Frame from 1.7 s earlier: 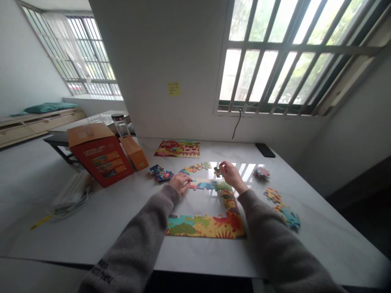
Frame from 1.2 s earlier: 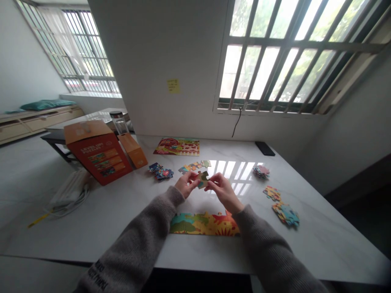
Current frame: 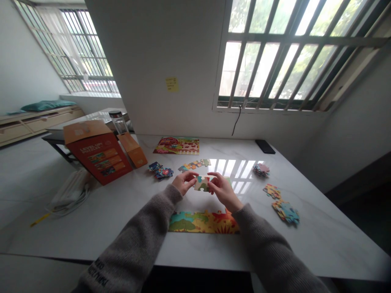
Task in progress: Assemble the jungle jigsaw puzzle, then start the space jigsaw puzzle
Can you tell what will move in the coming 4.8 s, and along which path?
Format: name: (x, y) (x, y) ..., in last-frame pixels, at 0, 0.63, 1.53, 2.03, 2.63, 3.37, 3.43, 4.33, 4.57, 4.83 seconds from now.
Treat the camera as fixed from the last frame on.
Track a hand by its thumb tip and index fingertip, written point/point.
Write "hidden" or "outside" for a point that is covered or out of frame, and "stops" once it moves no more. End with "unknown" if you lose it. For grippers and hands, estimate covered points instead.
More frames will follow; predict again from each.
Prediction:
beige and green jigsaw edge piece: (202, 183) (201, 183) (195, 178) (180, 179) (181, 178) stops
left hand: (198, 180)/(199, 176) (195, 187)/(200, 175) (191, 186)/(194, 172) (180, 184)/(182, 173) (180, 184)/(184, 174) (186, 184)/(189, 182) (187, 183)/(189, 182) (177, 182)/(180, 181) (178, 187)/(181, 188) (175, 184)/(179, 182)
right hand: (207, 181)/(207, 177) (208, 181)/(209, 181) (204, 186)/(204, 173) (205, 187)/(203, 176) (204, 189)/(199, 184) (203, 194)/(198, 191) (203, 194)/(198, 191) (203, 192)/(198, 189) (205, 175)/(201, 172) (206, 166)/(202, 160)

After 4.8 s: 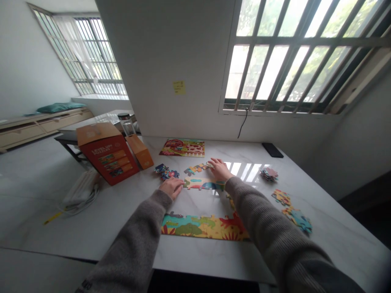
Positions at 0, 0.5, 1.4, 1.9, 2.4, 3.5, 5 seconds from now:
green tree jigsaw corner piece: (209, 165) (210, 165) (213, 168) (215, 167) (216, 166) (204, 186) (179, 187)
pile of dark blue space jigsaw pieces: (166, 172) (166, 172) (160, 171) (155, 173) (152, 174) stops
left hand: (181, 186)/(185, 184) (175, 185)/(178, 180) (170, 186)/(174, 180) (173, 186)/(177, 180) (170, 187)/(172, 183) (203, 195)/(202, 177) (174, 191)/(179, 181)
right hand: (212, 169)/(208, 162) (212, 167)/(212, 165) (213, 171)/(213, 163) (215, 168)/(215, 165) (216, 164)/(218, 157) (209, 187)/(210, 190) (212, 192)/(206, 189)

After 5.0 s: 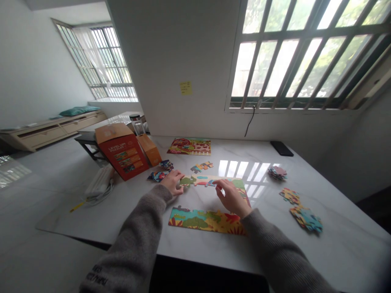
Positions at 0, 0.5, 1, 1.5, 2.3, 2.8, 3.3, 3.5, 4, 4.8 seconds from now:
grey, teal and yellow jigsaw edge piece: (196, 168) (196, 168) (196, 168) (196, 168) (196, 169) (195, 165) (185, 187) (183, 188) (196, 192) (196, 193)
left hand: (182, 187)/(186, 177) (182, 182)/(186, 174) (187, 188)/(192, 180) (190, 187)/(193, 180) (184, 179)/(187, 177) (182, 178)/(186, 176) (183, 186)/(183, 181) (181, 185)/(181, 183) (193, 188)/(194, 186) (192, 189)/(193, 187)
right hand: (218, 188)/(212, 185) (216, 193)/(211, 191) (215, 195)/(210, 192) (214, 196)/(209, 194) (194, 171)/(200, 165) (196, 166)/(194, 161) (185, 185)/(184, 181) (193, 182)/(189, 179) (206, 193)/(200, 186) (206, 195)/(198, 185)

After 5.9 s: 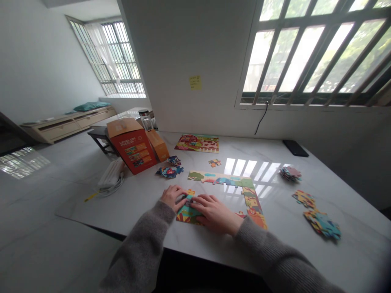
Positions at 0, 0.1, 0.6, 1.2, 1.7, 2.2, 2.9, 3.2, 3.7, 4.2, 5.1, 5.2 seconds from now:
orange and yellow jigsaw edge piece: (214, 163) (214, 163) (214, 163) (215, 163) (216, 164) (202, 185) (189, 186) (190, 185) (192, 186) (192, 187) (192, 187) hidden
left hand: (185, 199)/(186, 195) (184, 200)/(187, 197) (185, 201)/(187, 196) (184, 199)/(187, 197) (184, 199)/(187, 196) (180, 188)/(183, 187) (184, 181)/(183, 187) (187, 182)/(186, 188) (189, 186)/(190, 181) (188, 188)/(192, 183) (191, 190)/(196, 183) (191, 191)/(195, 183)
right hand: (197, 220)/(188, 206) (197, 220)/(188, 207) (198, 216)/(189, 203) (221, 166)/(216, 161) (217, 166)/(216, 161) (205, 182)/(199, 180) (202, 187)/(194, 184) (203, 189)/(194, 187) (200, 194)/(192, 191) (201, 197)/(192, 193) (200, 196)/(193, 190) (202, 188)/(194, 181)

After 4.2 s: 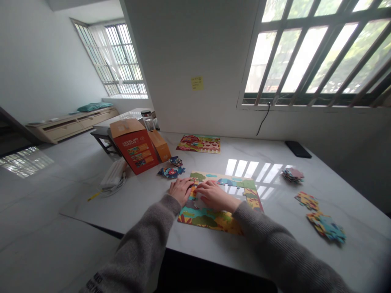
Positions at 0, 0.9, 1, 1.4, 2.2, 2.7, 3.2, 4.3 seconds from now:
left hand: (190, 189)/(194, 183) (192, 191)/(197, 183) (193, 191)/(197, 183) (197, 197)/(198, 187) (197, 200)/(198, 188) (200, 198)/(197, 182) (200, 196)/(198, 182) (200, 189)/(198, 179)
right hand: (202, 198)/(194, 193) (202, 196)/(194, 190) (203, 189)/(196, 182) (201, 183)/(196, 179) (202, 183)/(196, 178) (202, 183)/(196, 178) (203, 183)/(197, 177) (251, 202)/(249, 189)

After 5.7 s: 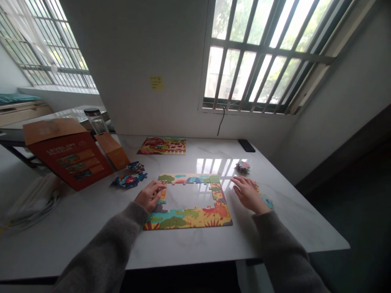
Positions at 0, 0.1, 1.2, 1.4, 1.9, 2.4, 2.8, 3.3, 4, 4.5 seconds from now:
yellow jigsaw piece with grey and teal patch: hidden hidden (247, 184) (248, 180) (191, 185) (176, 182) (185, 211) (185, 226) stops
yellow and red patterned jigsaw piece: hidden hidden (244, 183) (246, 178) (196, 188) (201, 190) (200, 215) (199, 222) stops
stack of teal and yellow jigsaw pieces: (268, 202) (268, 202) (268, 202) (268, 202) (268, 202) (268, 202) (268, 202) (268, 202) (261, 203) (257, 205)
left hand: (161, 191)/(166, 189) (161, 191)/(166, 190) (165, 191)/(169, 190) (165, 187)/(169, 186) (193, 187)/(191, 186) (173, 177)/(172, 183) (188, 207)/(189, 204) (183, 216)/(185, 211) (181, 207)/(185, 205) (181, 206)/(185, 205)
right hand: (235, 186)/(231, 180) (242, 185)/(239, 178) (244, 187)/(246, 177) (241, 181)/(245, 176) (196, 180)/(196, 181) (203, 180)/(203, 186) (196, 204)/(196, 206) (203, 212)/(200, 207) (259, 199)/(264, 196) (251, 202)/(258, 198)

